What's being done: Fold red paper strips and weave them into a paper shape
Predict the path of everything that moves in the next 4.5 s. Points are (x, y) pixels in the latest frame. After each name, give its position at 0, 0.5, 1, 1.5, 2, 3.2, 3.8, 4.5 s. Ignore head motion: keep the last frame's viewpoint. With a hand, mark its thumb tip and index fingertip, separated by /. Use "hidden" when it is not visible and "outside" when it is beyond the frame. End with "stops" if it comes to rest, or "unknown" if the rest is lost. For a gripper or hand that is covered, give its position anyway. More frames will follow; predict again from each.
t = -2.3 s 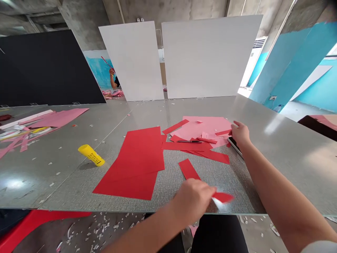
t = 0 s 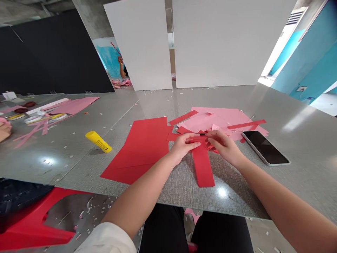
wide red paper strip: (202, 162) (203, 153) (205, 152) (204, 149) (205, 149) (204, 149) (205, 153) (198, 136)
left hand: (202, 143)/(200, 136) (203, 145)/(200, 136) (202, 145)/(201, 136) (200, 143)/(200, 140) (200, 141)/(201, 142) (200, 143)/(200, 142) (200, 146)/(202, 143) (196, 138)/(196, 133)
right hand: (209, 139)/(206, 138) (205, 144)/(205, 147) (206, 142)/(208, 144) (206, 144)/(205, 143) (207, 142)/(205, 144) (208, 143)/(206, 142) (209, 145)/(210, 144) (206, 141)/(211, 134)

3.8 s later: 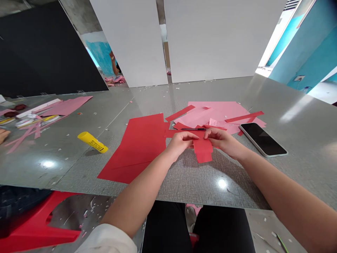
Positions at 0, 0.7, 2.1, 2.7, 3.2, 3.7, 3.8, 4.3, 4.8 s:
wide red paper strip: (203, 148) (195, 131) (198, 134) (199, 135) (199, 134) (200, 133) (201, 134) (203, 134) (200, 134)
left hand: (197, 141)/(199, 138) (193, 134)/(193, 128) (198, 135)/(198, 132) (201, 139)/(198, 131) (200, 138)/(197, 130) (201, 139)/(197, 127) (202, 141)/(197, 125) (202, 144)/(197, 127) (200, 138)/(200, 135)
right hand: (206, 140)/(207, 139) (203, 136)/(208, 129) (203, 137)/(203, 129) (205, 137)/(204, 129) (206, 135)/(203, 130) (206, 133)/(207, 136) (208, 132)/(209, 134) (209, 131)/(209, 133) (206, 133)/(207, 134)

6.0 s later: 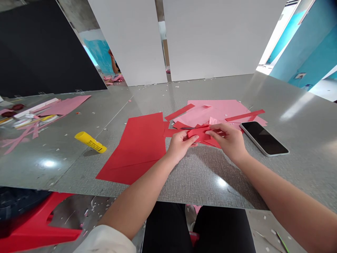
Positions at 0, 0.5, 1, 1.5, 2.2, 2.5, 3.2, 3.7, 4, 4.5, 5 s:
wide red paper strip: (199, 134) (199, 134) (199, 135) (199, 134) (200, 135) (202, 136) (201, 132) (198, 130) (200, 132) (196, 142) (196, 144)
left hand: (199, 136)/(198, 135) (199, 137)/(199, 135) (199, 136)/(200, 135) (199, 136)/(200, 135) (200, 137)/(200, 135) (195, 132)/(197, 135) (195, 132)/(195, 131) (196, 133)/(196, 132) (195, 135)/(194, 131) (188, 131)/(195, 130) (197, 139)/(199, 134)
right hand: (207, 132)/(208, 130) (208, 132)/(206, 133) (207, 132)/(208, 130) (208, 131)/(208, 130) (210, 129)/(208, 130) (211, 129)/(210, 129) (211, 128)/(216, 129) (209, 130)/(207, 125) (210, 128)/(205, 130) (209, 129)/(207, 132) (210, 132)/(209, 131)

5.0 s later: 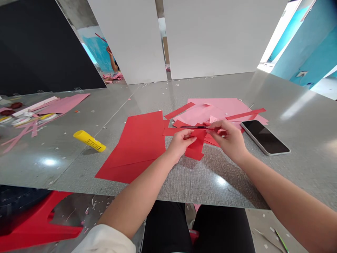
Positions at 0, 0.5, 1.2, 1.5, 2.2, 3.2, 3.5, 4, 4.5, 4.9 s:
wide red paper strip: (196, 143) (196, 141) (197, 138) (201, 142) (204, 140) (204, 141) (203, 141) (203, 141) (202, 141) (202, 151)
left hand: (197, 138)/(199, 133) (195, 133)/(194, 127) (196, 133)/(194, 124) (202, 141)/(197, 127) (195, 132)/(201, 129) (199, 137)/(202, 128) (199, 137)/(200, 129) (198, 136)/(198, 129) (200, 138)/(202, 129) (203, 147)/(201, 126)
right hand: (210, 131)/(209, 130) (207, 140)/(200, 140) (198, 141)/(201, 144) (203, 134)/(202, 135) (204, 134)/(203, 133) (204, 134)/(203, 132) (205, 132)/(206, 135) (206, 131)/(205, 135) (205, 131)/(205, 136) (208, 135)/(206, 132)

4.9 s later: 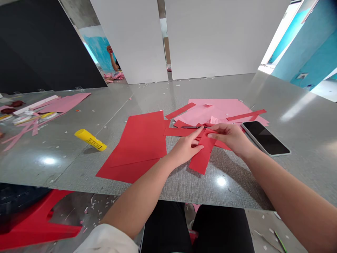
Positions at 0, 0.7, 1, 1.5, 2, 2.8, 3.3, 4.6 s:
wide red paper strip: (203, 151) (204, 152) (204, 148) (202, 143) (201, 153) (201, 155) (200, 154) (201, 152)
left hand: (204, 147)/(202, 126) (205, 148)/(207, 136) (204, 144)/(207, 142) (202, 139)/(203, 136) (196, 133)/(196, 134) (197, 134)/(197, 134) (197, 134)/(197, 136) (201, 136)/(201, 138)
right hand: (209, 135)/(207, 132) (210, 131)/(208, 135) (213, 127)/(215, 134) (204, 137)/(209, 141) (201, 148)/(207, 151) (201, 148)/(205, 151) (200, 144)/(203, 146) (208, 130)/(209, 133)

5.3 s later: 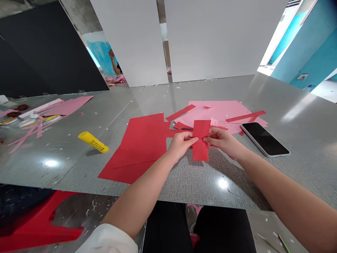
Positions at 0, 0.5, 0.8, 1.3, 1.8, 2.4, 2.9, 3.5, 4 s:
wide red paper strip: (201, 141) (201, 139) (203, 144) (204, 145) (197, 130) (199, 133) (198, 131) stops
left hand: (199, 138)/(200, 137) (198, 138)/(199, 134) (199, 140)/(200, 136) (198, 138)/(199, 135) (188, 128)/(185, 126) (193, 131)/(192, 130) (193, 131)/(192, 129) (194, 131)/(192, 129) (198, 135)/(195, 130)
right hand: (204, 139)/(203, 137) (204, 138)/(202, 137) (206, 138)/(204, 136) (206, 135)/(204, 133) (206, 132)/(209, 128) (207, 133)/(207, 136) (208, 131)/(212, 130) (208, 132)/(206, 135) (208, 131)/(209, 135)

